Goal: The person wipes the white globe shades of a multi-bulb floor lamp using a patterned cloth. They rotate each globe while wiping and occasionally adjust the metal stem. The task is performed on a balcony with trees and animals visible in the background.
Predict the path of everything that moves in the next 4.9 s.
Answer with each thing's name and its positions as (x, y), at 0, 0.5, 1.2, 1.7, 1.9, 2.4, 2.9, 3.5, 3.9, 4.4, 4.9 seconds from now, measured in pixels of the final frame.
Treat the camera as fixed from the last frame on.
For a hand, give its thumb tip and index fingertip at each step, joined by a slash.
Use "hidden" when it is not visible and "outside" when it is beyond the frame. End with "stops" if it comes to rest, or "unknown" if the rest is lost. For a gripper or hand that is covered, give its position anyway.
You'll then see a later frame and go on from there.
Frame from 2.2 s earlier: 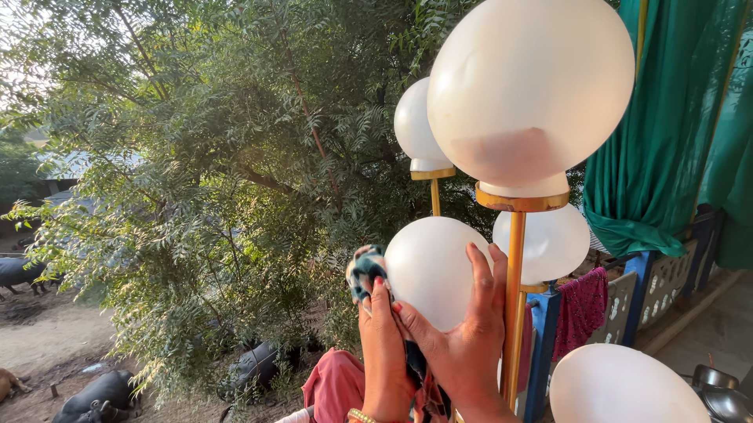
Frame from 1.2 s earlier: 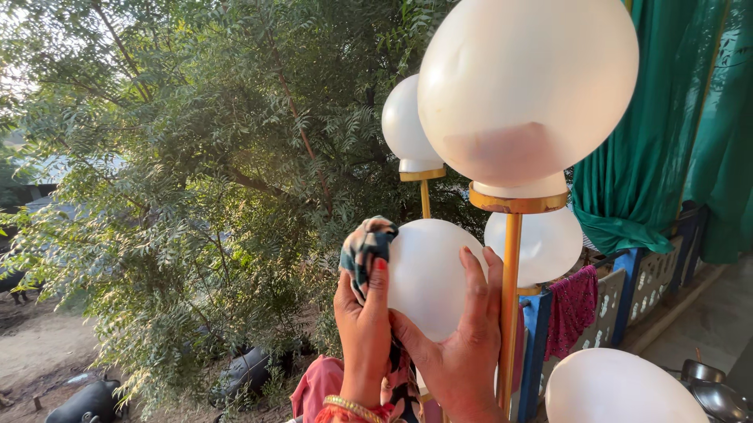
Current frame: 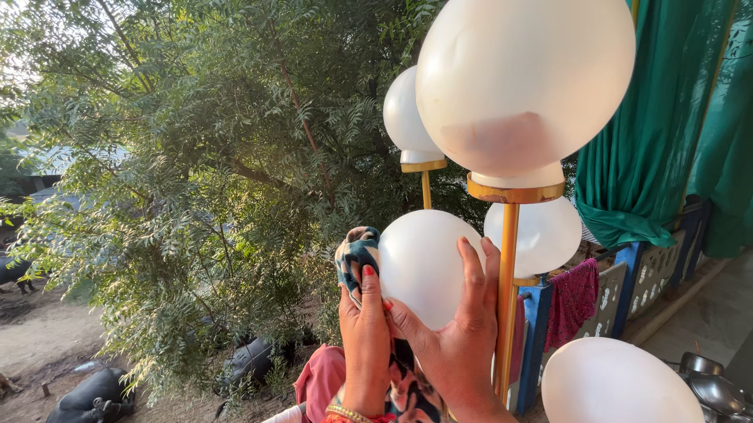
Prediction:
patterned cloth: (359, 258) (393, 216) (435, 226) (400, 209) (386, 257) (391, 259) (368, 259) (434, 228) (382, 267) (369, 276) (391, 319)
left hand: (370, 267)/(374, 258) (399, 225)/(404, 216) (442, 244)/(432, 218) (411, 207)/(416, 208) (382, 227)/(397, 237) (411, 273)/(398, 250) (385, 276)/(386, 267) (452, 240)/(431, 214) (373, 230)/(391, 232) (367, 283)/(403, 271) (367, 292)/(391, 297)
right hand: (389, 299)/(466, 238) (393, 298)/(469, 237) (399, 300)/(471, 241) (398, 297)/(472, 237) (397, 298)/(473, 236) (408, 298)/(472, 241) (395, 298)/(468, 240) (402, 302)/(467, 240) (395, 299)/(469, 240) (402, 300)/(484, 243) (420, 329)/(494, 273)

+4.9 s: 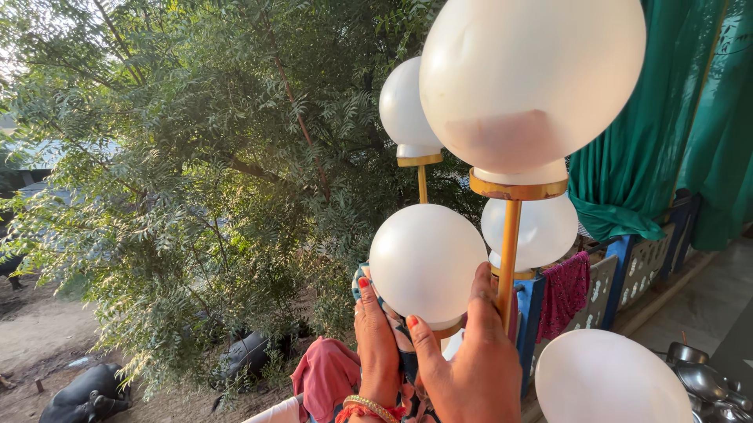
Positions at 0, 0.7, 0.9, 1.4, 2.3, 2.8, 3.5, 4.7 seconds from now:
patterned cloth: (388, 311) (404, 345) (404, 349) (395, 350) (443, 349) (479, 351) (484, 359) (448, 362)
gold floor lamp with white globes: (464, 262) (466, 263) (466, 262) (470, 263) (521, 280) (569, 294) (554, 286) (565, 297)
left hand: (364, 285)/(388, 289) (368, 280)/(378, 289) (371, 276)/(383, 283) (384, 275)/(395, 281) (423, 294)/(411, 300) (448, 301)/(449, 321) (464, 316)/(444, 305) (431, 327)/(422, 307)
right hand: (417, 321)/(490, 265) (471, 297)/(507, 288) (480, 298)/(501, 275) (498, 292)/(496, 275) (596, 277)/(577, 270) (660, 294)/(635, 287) (659, 294)/(633, 289) (477, 347)/(474, 333)

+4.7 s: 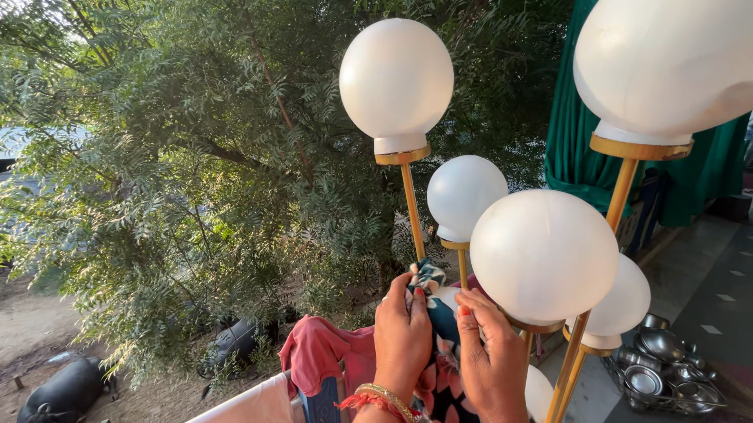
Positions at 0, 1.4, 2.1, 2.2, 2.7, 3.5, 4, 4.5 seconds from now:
patterned cloth: (438, 323) (430, 278) (432, 285) (436, 279) (409, 344) (436, 283) (446, 280) (456, 316)
gold floor lamp with white globes: (541, 256) (535, 239) (532, 239) (532, 240) (532, 240) (533, 243) (533, 250) (539, 249)
left hand: (422, 292)/(412, 276) (431, 289)/(418, 275) (450, 314)/(424, 285) (448, 297)/(427, 272) (381, 307)/(385, 308) (454, 313)/(435, 282) (453, 308)/(441, 281) (427, 305)/(417, 255)
right hand: (465, 306)/(461, 295) (456, 305)/(455, 283) (461, 304)/(452, 281) (459, 305)/(453, 281) (444, 310)/(452, 282) (461, 314)/(463, 278) (468, 315)/(465, 278) (449, 323)/(467, 279)

